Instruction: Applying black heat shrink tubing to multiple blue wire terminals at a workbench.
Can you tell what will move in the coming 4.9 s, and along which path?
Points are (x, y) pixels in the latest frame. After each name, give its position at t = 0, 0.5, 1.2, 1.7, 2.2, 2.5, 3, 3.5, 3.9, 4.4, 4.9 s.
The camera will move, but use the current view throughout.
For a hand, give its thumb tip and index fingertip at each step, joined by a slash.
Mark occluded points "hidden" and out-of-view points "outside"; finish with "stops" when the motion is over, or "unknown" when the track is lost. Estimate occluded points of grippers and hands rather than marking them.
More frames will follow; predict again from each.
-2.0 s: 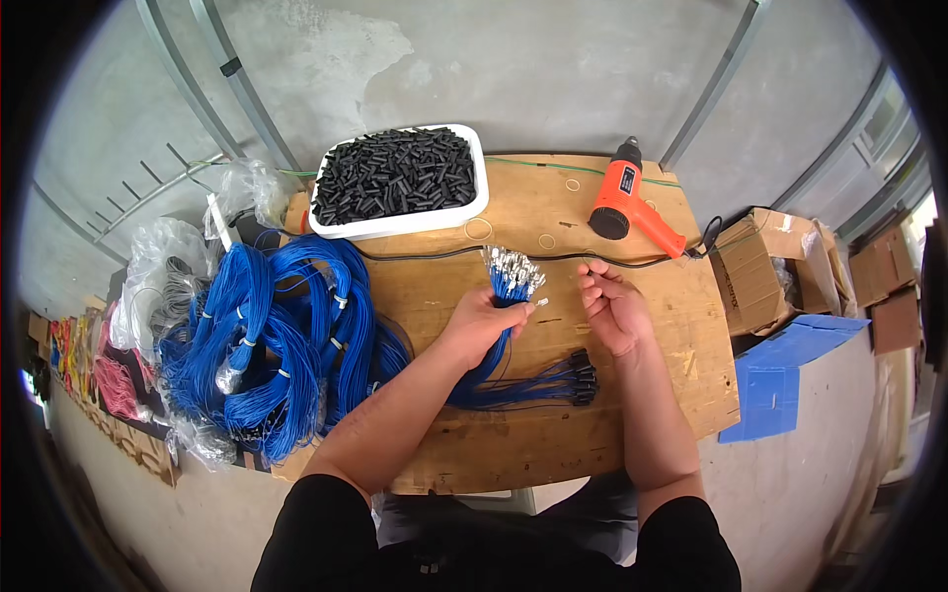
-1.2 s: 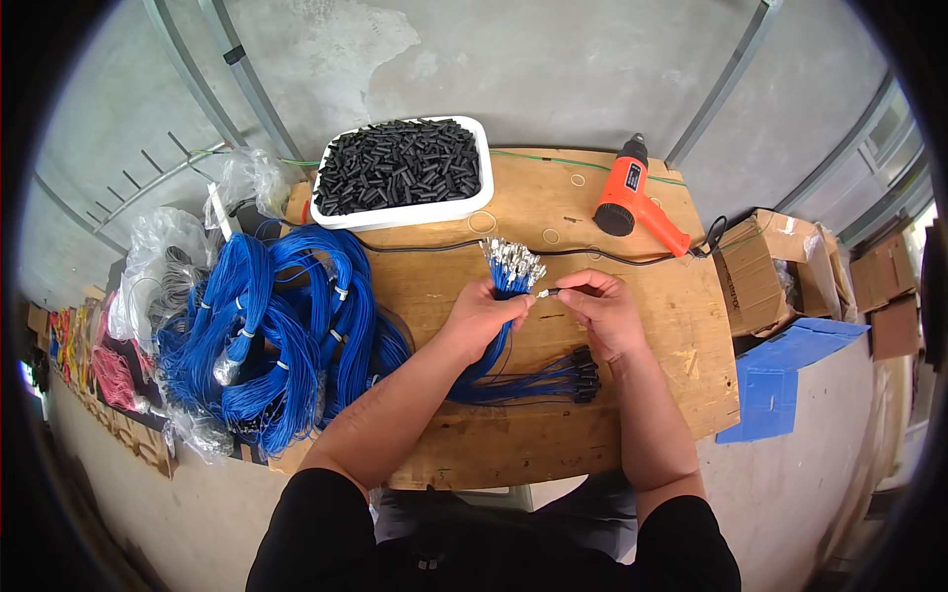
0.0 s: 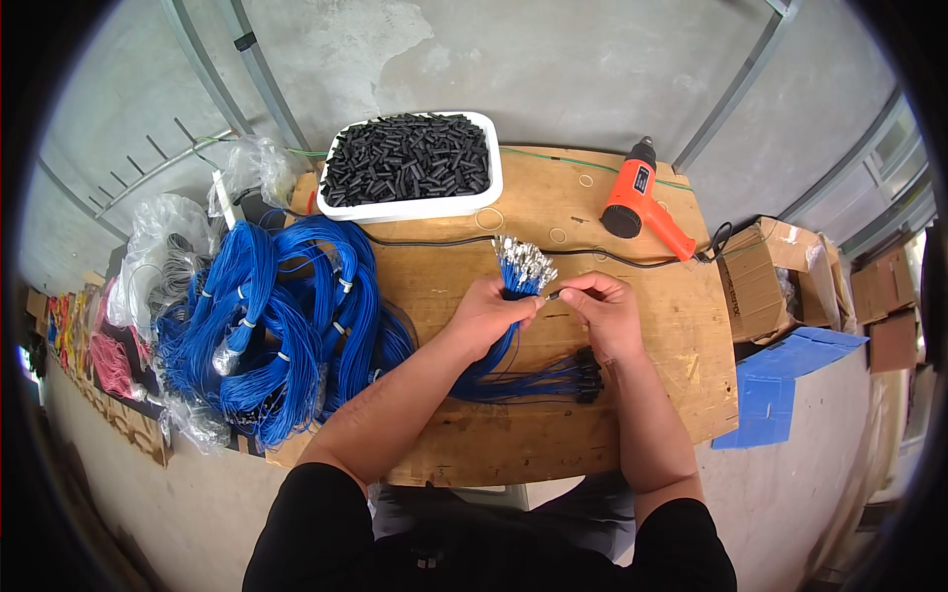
right hand: (564, 293)/(564, 286) (586, 278)/(574, 285) (577, 286)/(575, 289) (572, 286)/(570, 285) (571, 288)/(571, 291) (575, 285)/(573, 284) (564, 298)/(570, 298) (615, 271)/(604, 267) (584, 282)/(573, 273) (572, 290)/(560, 277) (568, 290)/(563, 282)

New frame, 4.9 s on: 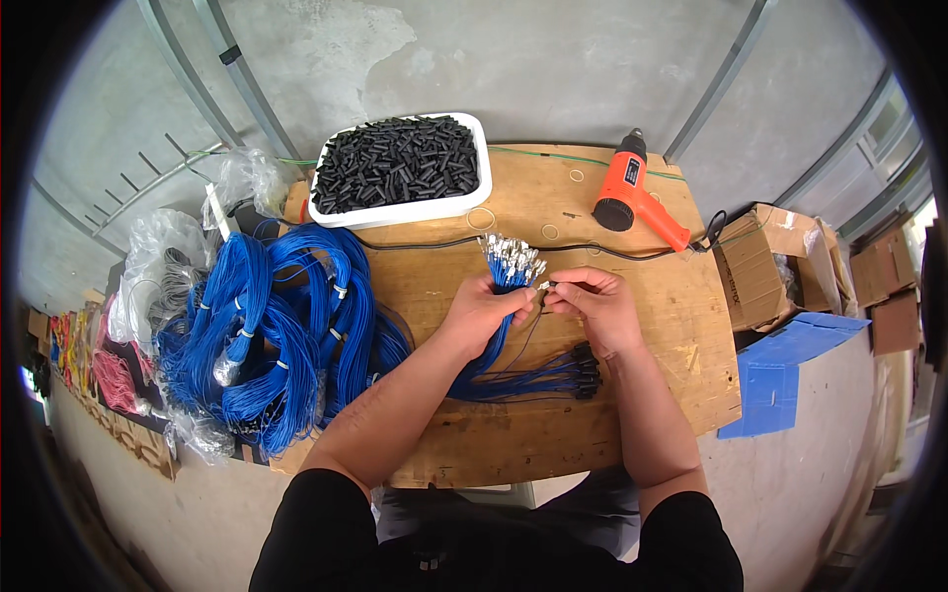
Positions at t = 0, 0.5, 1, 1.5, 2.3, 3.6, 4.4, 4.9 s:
right hand: (562, 287)/(556, 278) (564, 285)/(559, 274) (563, 288)/(558, 279) (581, 271)/(564, 279) (558, 297)/(558, 288) (566, 338)/(576, 333) (412, 192)/(403, 149) (400, 167)/(401, 151)

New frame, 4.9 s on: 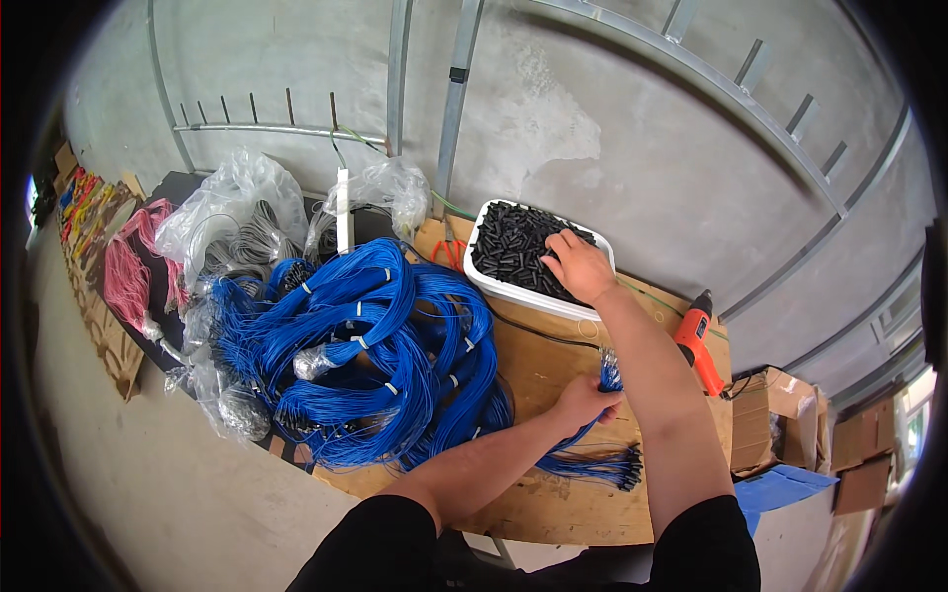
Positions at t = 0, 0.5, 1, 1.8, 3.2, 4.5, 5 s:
handful of black heat shrink tubes: hidden (568, 234) (595, 243) (658, 290) hidden (647, 420) (646, 424)
right hand: (547, 260)/(552, 247) (561, 231)/(567, 229) (605, 218)/(600, 218) (658, 272)/(652, 268) (632, 404)/(630, 401) (647, 400)/(641, 393) (641, 405)/(639, 395)

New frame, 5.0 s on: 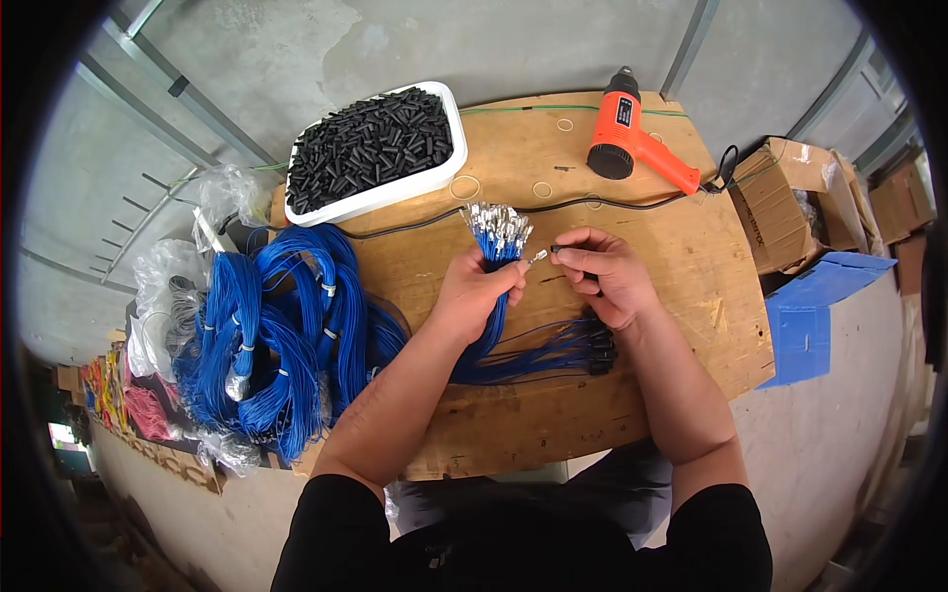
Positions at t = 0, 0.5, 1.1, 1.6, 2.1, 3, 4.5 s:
handful of black heat shrink tubes: (588, 275) (589, 273) (592, 252) (596, 251) (596, 253) (592, 272) (599, 251)
black heat shrink tube: (555, 250) (552, 251) (557, 254) (558, 258) (556, 260) (562, 256) (567, 279)
left hand: (524, 265)/(518, 267) (527, 265)/(521, 268) (532, 273)/(530, 271) (533, 274)/(529, 278) (533, 273)/(530, 276) (533, 272)/(531, 273) (540, 274)/(538, 269)

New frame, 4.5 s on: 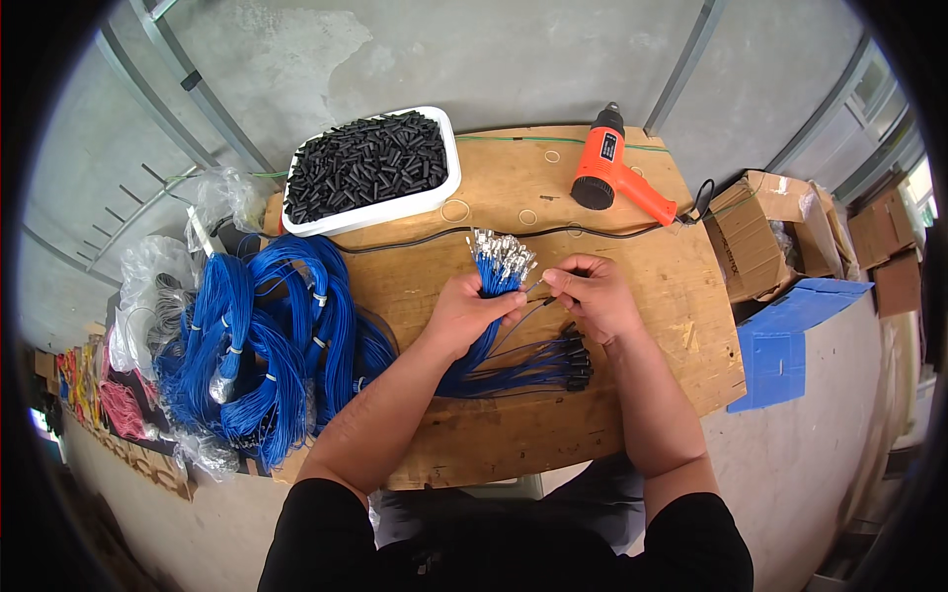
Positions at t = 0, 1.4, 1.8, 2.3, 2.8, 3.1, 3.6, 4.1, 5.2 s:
handful of black heat shrink tubes: (579, 275) (584, 285) (575, 278) (580, 285) (573, 293) (569, 293) (571, 274) (569, 277) (566, 295)
black heat shrink tube: hidden hidden hidden (557, 257) (540, 274) (537, 275) (536, 281) stops
right hand: (549, 273)/(552, 278) (572, 257)/(560, 242) (570, 256)/(559, 248) (571, 254)/(560, 253) (553, 272)/(549, 266) (550, 271)/(546, 267) (547, 277)/(543, 271) (544, 281)/(539, 277) (551, 268)/(547, 275)

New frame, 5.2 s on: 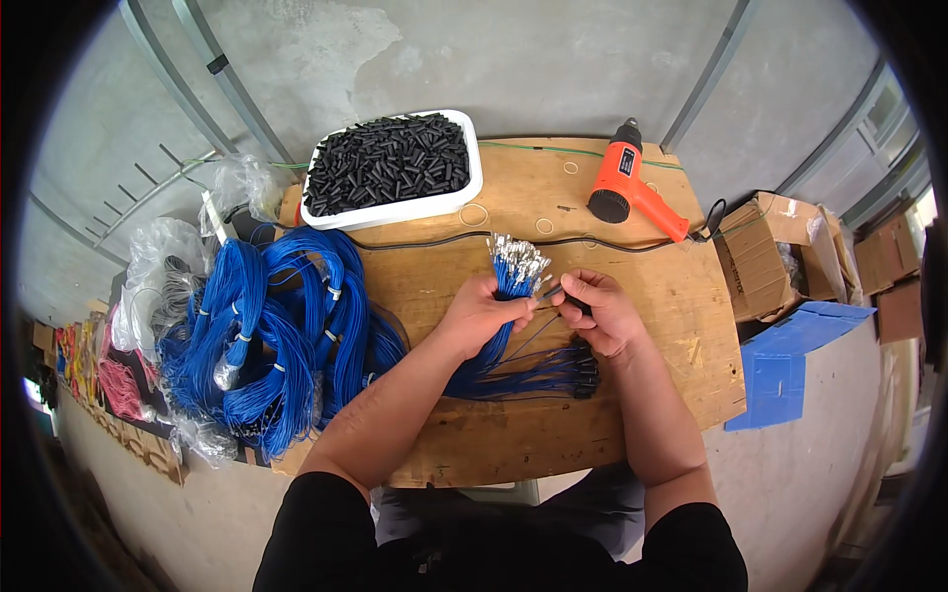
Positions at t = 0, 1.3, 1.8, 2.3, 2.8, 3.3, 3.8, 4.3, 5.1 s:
handful of black heat shrink tubes: (579, 305) (582, 291) (582, 308) (589, 293) (599, 292) (586, 303) (583, 288) stops
right hand: (567, 277)/(562, 284) (554, 291)/(555, 292) (561, 286)/(556, 289) (586, 266)/(572, 258) (598, 261)/(586, 256) (572, 278)/(563, 274) (561, 287)/(556, 278) (559, 285)/(554, 276) (557, 288)/(555, 286)

